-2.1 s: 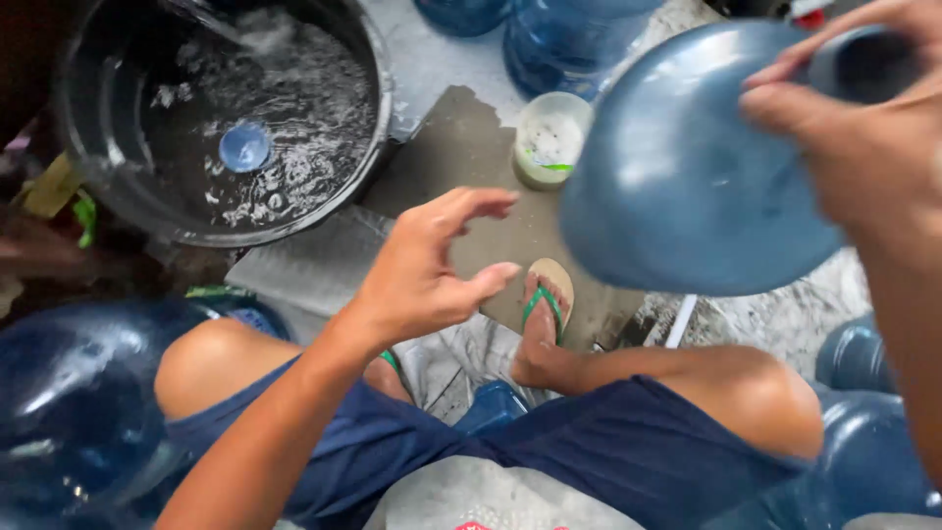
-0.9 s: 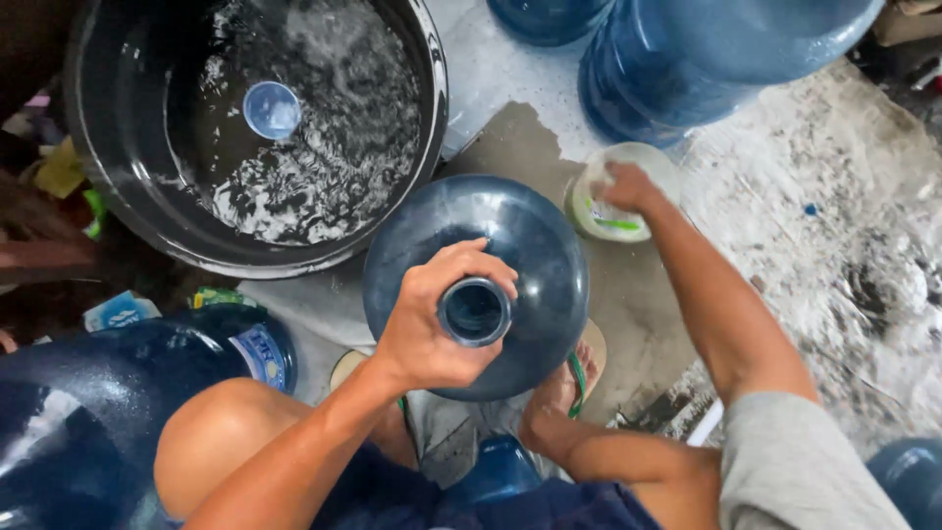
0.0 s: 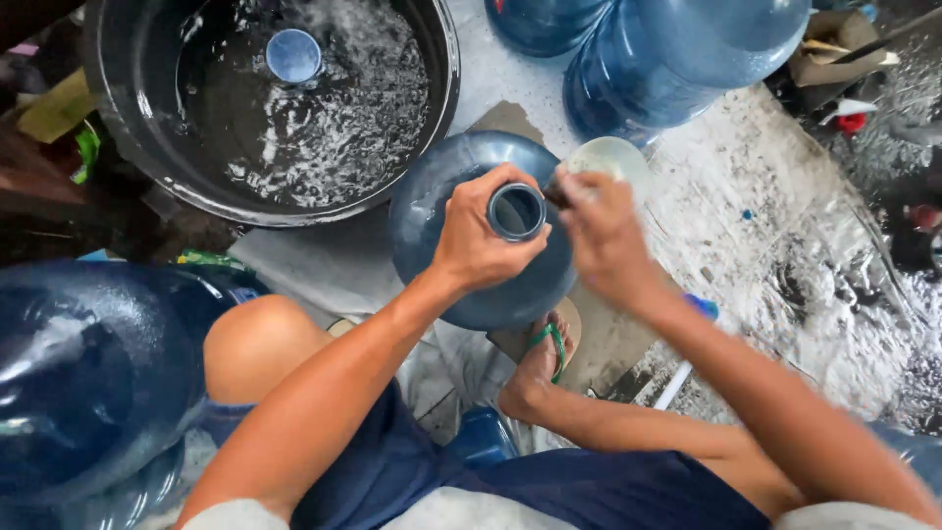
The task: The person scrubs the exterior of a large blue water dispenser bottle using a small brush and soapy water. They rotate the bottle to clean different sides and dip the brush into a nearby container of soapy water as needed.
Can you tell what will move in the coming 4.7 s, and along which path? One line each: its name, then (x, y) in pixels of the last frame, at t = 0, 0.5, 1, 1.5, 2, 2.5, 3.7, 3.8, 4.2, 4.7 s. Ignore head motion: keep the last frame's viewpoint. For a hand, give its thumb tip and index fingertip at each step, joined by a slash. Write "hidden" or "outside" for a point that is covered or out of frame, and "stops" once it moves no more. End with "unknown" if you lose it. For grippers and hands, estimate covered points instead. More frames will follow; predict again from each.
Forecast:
large blue water bottle: (486, 231) (465, 266) (458, 263) (442, 263) (447, 268) (459, 270) (464, 270) (466, 271) (472, 274) (459, 276)
small black scrub brush: (558, 191) (524, 292) (510, 307) (511, 305) (559, 279) (465, 351) (553, 313) (575, 304) (571, 307) (461, 359)
left hand: (544, 227)/(539, 200) (514, 269)/(523, 243) (502, 276)/(517, 251) (494, 284)/(509, 252) (521, 264)/(523, 239) (514, 293)/(529, 247) (511, 298)/(529, 268) (511, 295)/(528, 266) (507, 295)/(529, 265) (512, 290)/(526, 257)
right hand: (567, 210)/(558, 172) (531, 309)/(525, 273) (525, 335)/(515, 297) (511, 338)/(517, 294) (558, 301)/(568, 270) (475, 372)/(461, 347) (537, 341)/(560, 311) (564, 322)/(591, 299) (565, 323)/(594, 299) (473, 389)/(446, 365)

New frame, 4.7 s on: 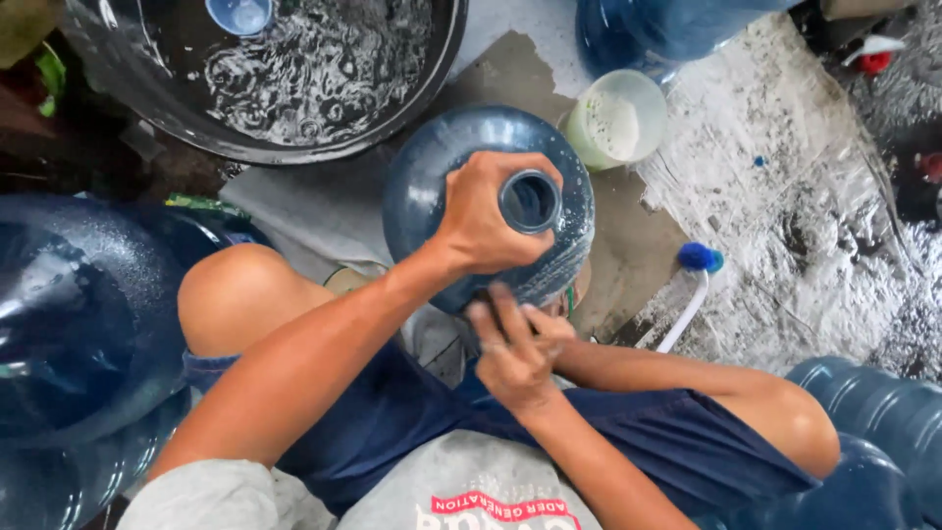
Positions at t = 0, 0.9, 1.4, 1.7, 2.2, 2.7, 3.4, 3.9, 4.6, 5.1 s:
large blue water bottle: (489, 211) (484, 209) (483, 205) (478, 208) (475, 224) (480, 247) (485, 235) (483, 244) (468, 262) (459, 261)
small black scrub brush: (483, 302) (559, 265) (539, 204) (577, 184) (519, 245) (502, 284) (548, 269) (553, 252) (506, 207) (508, 214)
left hand: (545, 225)/(562, 190) (556, 211)/(569, 174) (520, 155)/(520, 130) (518, 147)/(508, 125) (523, 138)/(490, 118) (525, 218)/(532, 206) (479, 149)/(467, 128) (483, 166)/(475, 141) (513, 167)/(503, 146) (519, 195)/(503, 99)
right hand: (495, 332)/(469, 307) (557, 295)/(558, 258) (547, 234)/(535, 183) (589, 205)/(588, 164) (536, 280)/(528, 242) (511, 322)/(494, 289) (539, 297)/(556, 266) (563, 280)/(564, 249) (513, 236)/(512, 183) (516, 238)/(531, 185)

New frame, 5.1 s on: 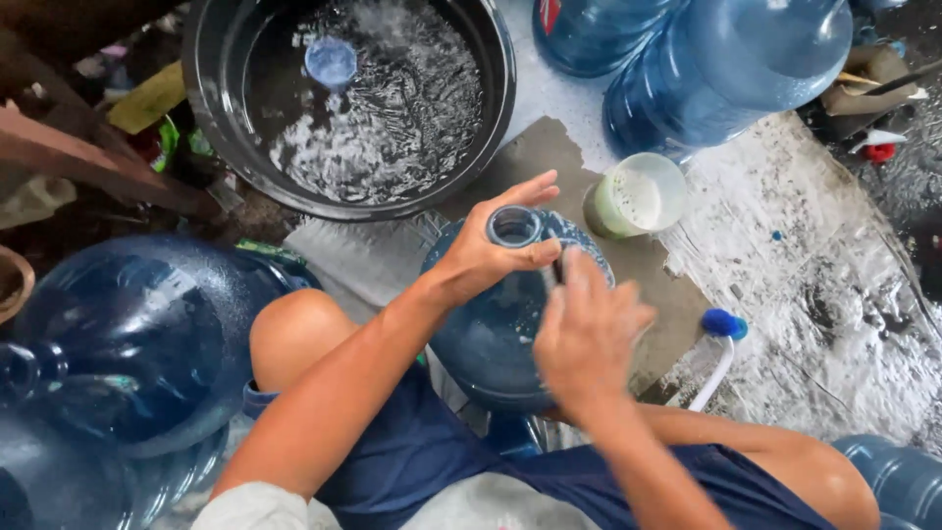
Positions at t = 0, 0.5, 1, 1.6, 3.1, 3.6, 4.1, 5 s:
small black scrub brush: (555, 271) (605, 299) (552, 253) (516, 360) (560, 312) (498, 327) (515, 313) (610, 275)
left hand: (567, 255)/(554, 178) (571, 235)/(549, 227) (575, 227)/(561, 200) (554, 213)/(533, 210) (542, 224)/(526, 204) (524, 213)/(498, 208) (527, 227)/(525, 212) (518, 221)/(514, 210)
right hand: (561, 292)/(576, 247) (608, 329)/(619, 281) (546, 257)/(555, 231) (535, 389)/(520, 364) (572, 342)/(558, 301) (514, 357)/(492, 311) (536, 344)/(514, 306) (609, 295)/(624, 265)

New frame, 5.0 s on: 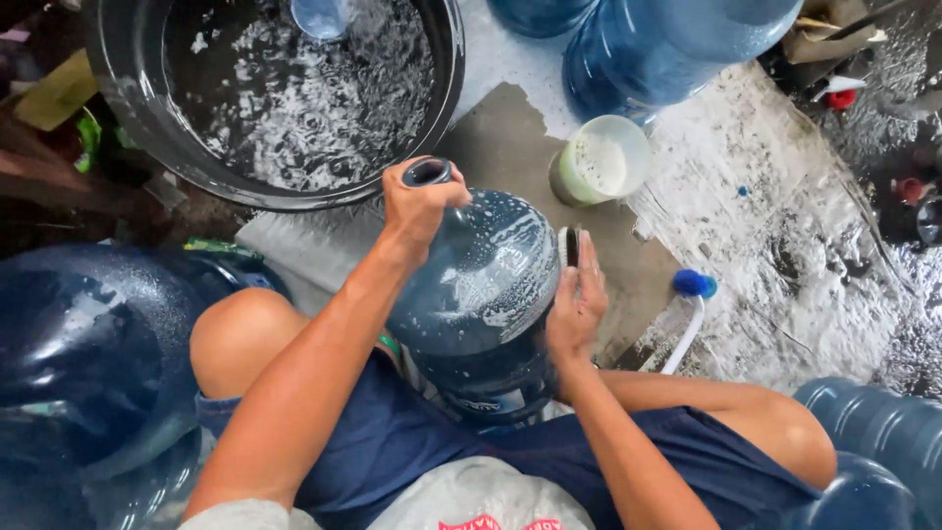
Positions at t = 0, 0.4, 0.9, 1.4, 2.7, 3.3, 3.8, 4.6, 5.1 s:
small black scrub brush: (570, 249) (552, 257) (499, 283) (463, 308) (464, 236) (484, 307) (559, 253) (526, 232) (446, 284)
left hand: (468, 200)/(463, 189) (453, 176)/(430, 173) (462, 208)/(454, 196) (454, 209)/(450, 199) (452, 184)/(444, 169) (455, 197)/(445, 188) (451, 189)/(443, 189) (498, 200)/(482, 181) (485, 181)/(468, 172)
right hand: (570, 269)/(583, 237) (558, 282)/(563, 244) (513, 318)/(501, 282) (491, 342)/(457, 305) (498, 261)/(454, 229) (520, 334)/(491, 299) (557, 278)/(571, 249) (553, 266)/(524, 219) (490, 344)/(452, 274)

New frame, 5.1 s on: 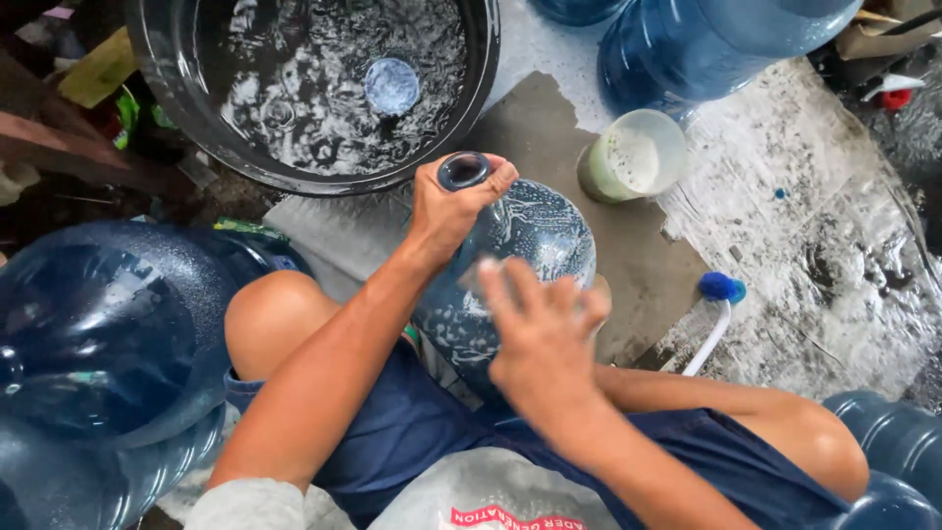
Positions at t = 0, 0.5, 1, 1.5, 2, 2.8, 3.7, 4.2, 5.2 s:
large blue water bottle: (505, 284) (510, 292) (511, 293) (506, 292) (493, 301) (511, 285) (499, 284) (503, 285) (511, 276)
small black scrub brush: (480, 277) (511, 176) (521, 166) (503, 332) (555, 294) (511, 316) (482, 226) (522, 291) (568, 227)
left hand: (525, 174)/(506, 164) (453, 124)/(500, 131) (462, 116)/(503, 115) (508, 187)/(496, 186) (473, 169)/(457, 179) (500, 190)/(490, 180) (477, 138)/(499, 159) (525, 218)/(509, 168) (518, 191)/(495, 172)
right hand: (521, 339)/(487, 268) (522, 183)/(518, 167) (524, 197)/(541, 159) (559, 371)/(501, 333) (574, 327)/(558, 291) (550, 355)/(505, 314) (488, 262)/(493, 211) (562, 340)/(515, 288) (587, 266)/(565, 218)

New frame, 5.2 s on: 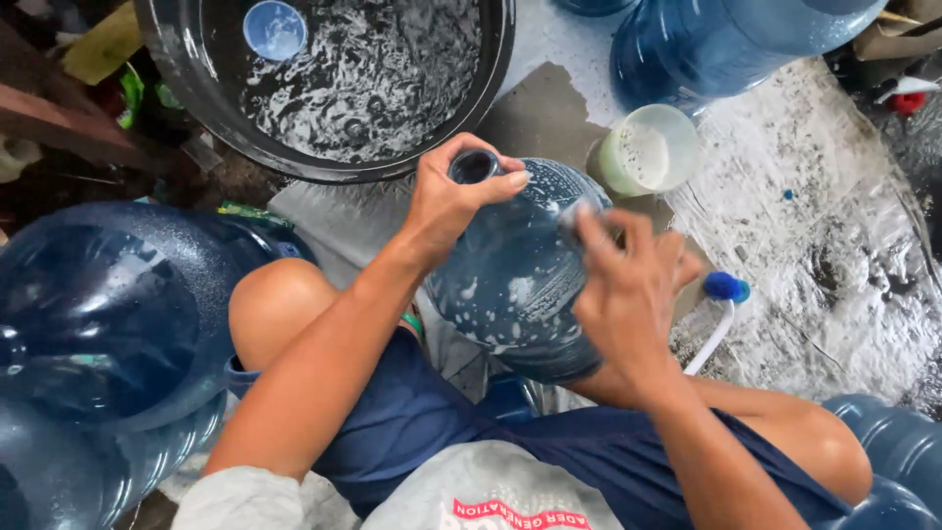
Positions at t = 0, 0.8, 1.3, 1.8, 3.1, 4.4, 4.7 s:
large blue water bottle: (521, 269) (527, 268) (535, 266) (553, 248) (532, 242) (562, 230) (539, 215)
small black scrub brush: (580, 221) (604, 221) (623, 230) (588, 257) (580, 234) (652, 155) (627, 152)
left hand: (531, 182)/(508, 162) (523, 180)/(501, 165) (506, 177)/(491, 167) (483, 157)/(465, 146) (472, 152)/(459, 149) (464, 227)/(434, 196) (437, 174)/(401, 155)
right hand: (597, 262)/(578, 212) (619, 255)/(617, 207) (624, 257)/(641, 219) (586, 298)/(590, 254) (583, 266)/(581, 230) (646, 160)/(649, 140) (620, 158)/(635, 150)

